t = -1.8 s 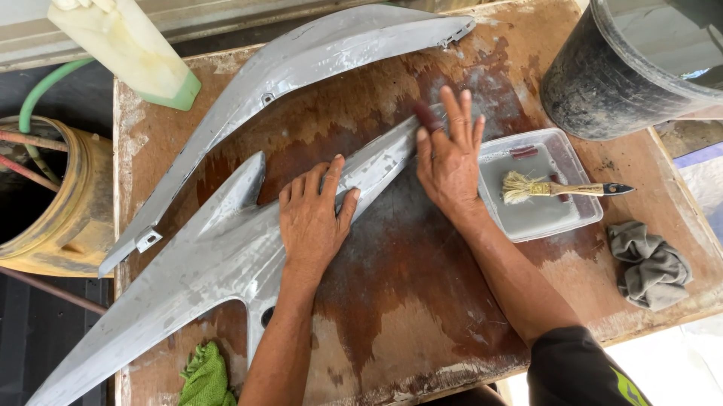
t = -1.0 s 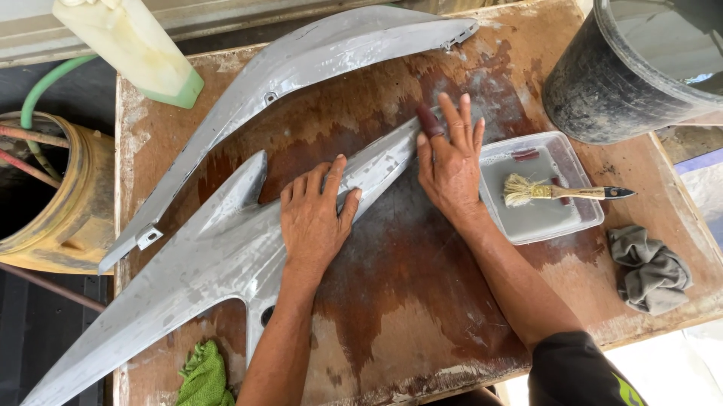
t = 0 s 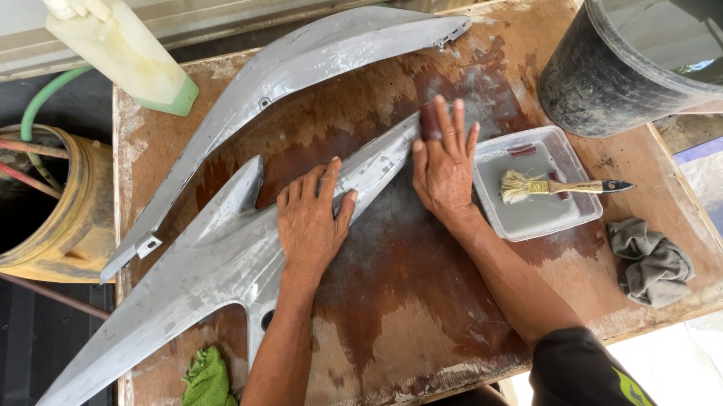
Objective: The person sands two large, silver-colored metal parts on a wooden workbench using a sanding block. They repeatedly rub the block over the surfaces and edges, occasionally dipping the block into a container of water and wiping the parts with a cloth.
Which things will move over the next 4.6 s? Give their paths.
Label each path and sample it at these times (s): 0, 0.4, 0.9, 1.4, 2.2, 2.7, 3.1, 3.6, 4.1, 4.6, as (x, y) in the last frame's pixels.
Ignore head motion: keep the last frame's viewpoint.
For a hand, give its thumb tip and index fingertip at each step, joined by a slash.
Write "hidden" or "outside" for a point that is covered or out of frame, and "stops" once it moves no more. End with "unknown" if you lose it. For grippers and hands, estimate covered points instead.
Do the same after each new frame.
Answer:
maroon sandpaper piece: (430, 122) (442, 118) (443, 115) (438, 125) (423, 139) (412, 145) (401, 155) (395, 157) (442, 128) (549, 169)
left hand: (353, 192)/(336, 160) (354, 193)/(337, 160) (353, 193)/(337, 161) (354, 193)/(336, 160) (353, 193)/(336, 160) (353, 193)/(336, 160) (351, 193)/(334, 160) (350, 194)/(334, 160) (354, 193)/(339, 160) (438, 196)/(435, 165)
right hand: (418, 141)/(421, 112) (425, 139)/(437, 107) (426, 137)/(440, 104) (422, 147)/(435, 112) (407, 160)/(417, 122) (400, 166)/(403, 130) (391, 174)/(392, 140) (387, 176)/(386, 141) (430, 156)/(431, 125) (542, 196)/(540, 168)

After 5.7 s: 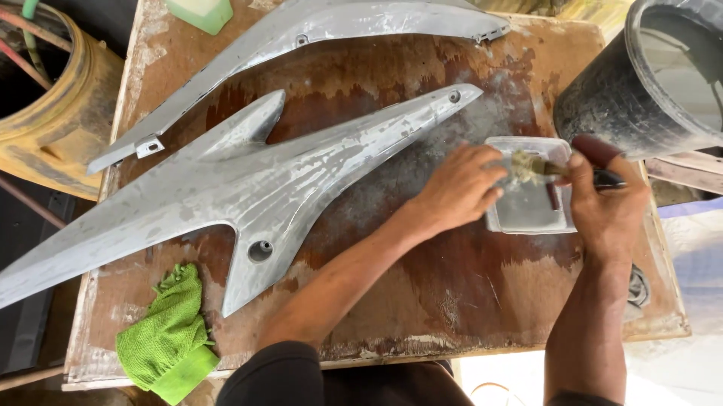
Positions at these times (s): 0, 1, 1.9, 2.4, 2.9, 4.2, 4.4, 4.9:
maroon sandpaper piece: (595, 150) (565, 89) (550, 162) (527, 153) (497, 143) (412, 116) (422, 107) (421, 90)
wooden-handled paintbrush: (556, 170) (519, 111) (546, 184) (523, 164) stops
left hand: (497, 189)/(502, 176) (377, 170)/(361, 109) (424, 146)/(418, 110) (520, 198)/(489, 199) (446, 158)/(446, 133) (332, 138)/(316, 117) (335, 142)/(316, 116) (336, 144)/(317, 117)
right hand: (571, 160)/(581, 142) (537, 98)/(547, 91) (552, 157)/(546, 173) (533, 175)/(538, 201) (485, 154)/(484, 146) (393, 137)/(405, 103) (408, 124)/(413, 105) (412, 102)/(415, 101)

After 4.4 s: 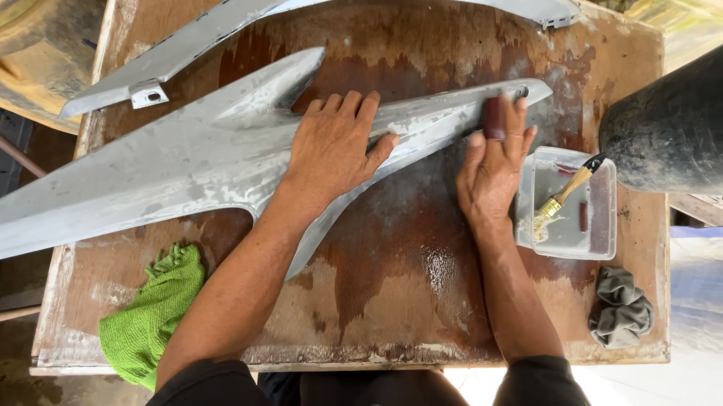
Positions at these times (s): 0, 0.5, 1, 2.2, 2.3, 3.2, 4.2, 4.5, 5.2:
maroon sandpaper piece: (495, 117) (501, 97) (505, 81) (427, 89) (423, 90) (491, 81) (578, 79) (580, 84) (585, 91)
left hand: (389, 137)/(369, 98) (389, 140)/(369, 99) (387, 140)/(367, 103) (393, 143)/(373, 106) (395, 143)/(373, 105) (393, 142)/(387, 102) (405, 143)/(401, 102) stops
right hand: (477, 135)/(480, 109) (489, 110)/(485, 105) (491, 89)/(494, 91) (423, 101)/(438, 114) (419, 101)/(433, 116) (484, 91)/(496, 108) (560, 83)/(567, 120) (558, 95)/(566, 127) (572, 96)/(574, 136)

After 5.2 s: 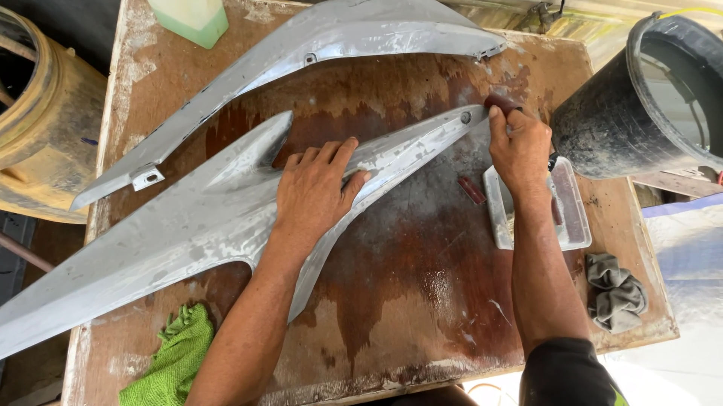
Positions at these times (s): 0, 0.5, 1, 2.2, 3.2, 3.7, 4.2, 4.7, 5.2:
maroon sandpaper piece: (502, 104) (499, 105) (494, 107) (490, 116) (426, 135) (395, 151) (366, 163) (406, 140) (438, 134)
left hand: (363, 175)/(352, 141) (363, 174)/(352, 142) (361, 176)/(351, 142) (361, 175)/(349, 142) (356, 168)/(348, 144) (353, 165)/(348, 147) (346, 163)/(347, 148) (358, 172)/(344, 148) (361, 172)/(345, 148)
right hand: (493, 110)/(505, 141) (492, 108)/(499, 137) (483, 114)/(487, 131) (479, 125)/(479, 130) (416, 148)/(417, 141) (386, 163)/(383, 149) (361, 179)/(357, 159) (396, 155)/(394, 143) (427, 146)/(431, 125)

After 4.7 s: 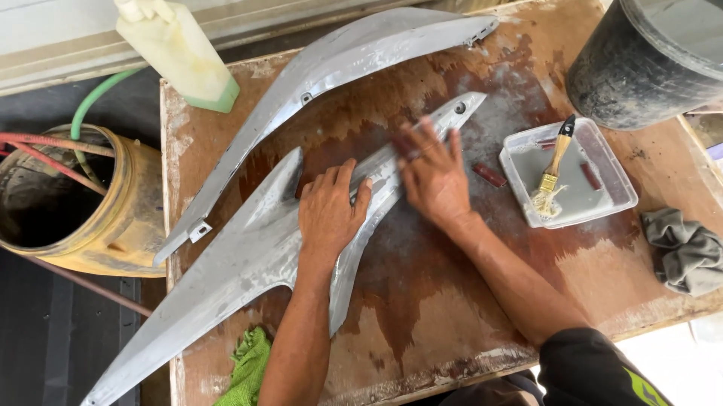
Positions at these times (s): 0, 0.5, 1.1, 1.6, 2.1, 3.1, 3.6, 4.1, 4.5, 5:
maroon sandpaper piece: (406, 142) (438, 127) (404, 174) (415, 166) (451, 136) (397, 181) (410, 151) (408, 147) (370, 146) (387, 133)
left hand: (365, 184)/(351, 164) (368, 183)/(353, 164) (372, 184)/(355, 160) (381, 192)/(357, 159) (395, 213)/(368, 160) (394, 218)/(365, 155) (394, 215)/(364, 155) (393, 207)/(361, 156) (389, 208)/(357, 161) (388, 204)/(355, 160)
right hand: (398, 159)/(396, 148) (429, 143)/(429, 121) (392, 200)/(391, 163) (403, 190)/(401, 154) (436, 155)/(444, 120) (391, 205)/(385, 172) (401, 173)/(401, 144) (402, 165)/(404, 157) (365, 159)/(376, 155) (383, 146)/(392, 144)

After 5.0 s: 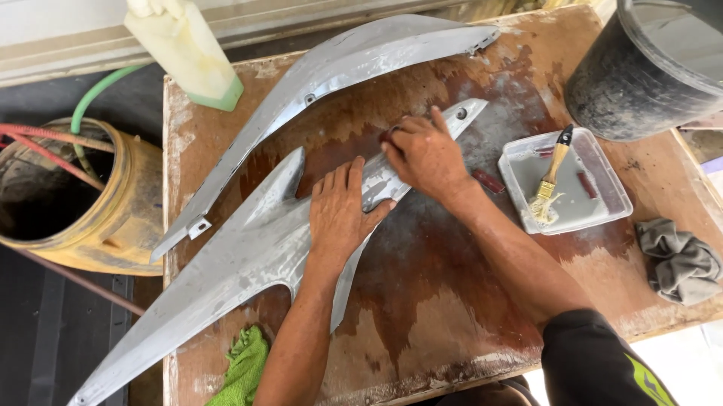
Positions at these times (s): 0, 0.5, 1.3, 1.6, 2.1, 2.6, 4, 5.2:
maroon sandpaper piece: (390, 134) (486, 90) (492, 97) (484, 104) (482, 105) (466, 122) (497, 116) (493, 115)
large forked silver panel: (275, 246) (276, 247) (276, 245) (276, 246) (276, 246) (276, 248) (287, 232) (299, 223)
left hand: (391, 204)/(358, 161) (394, 203)/(360, 160) (395, 201)/(362, 160) (394, 202)/(362, 161) (395, 202)/(361, 160) (392, 225)/(369, 156) (375, 225)/(361, 157) (381, 221)/(367, 161)
right hand: (386, 147)/(394, 145) (478, 101)/(490, 119) (480, 112)/(486, 121) (474, 120)/(475, 123) (472, 121)/(475, 104) (457, 137)/(459, 114) (484, 132)/(492, 96) (479, 132)/(486, 96)

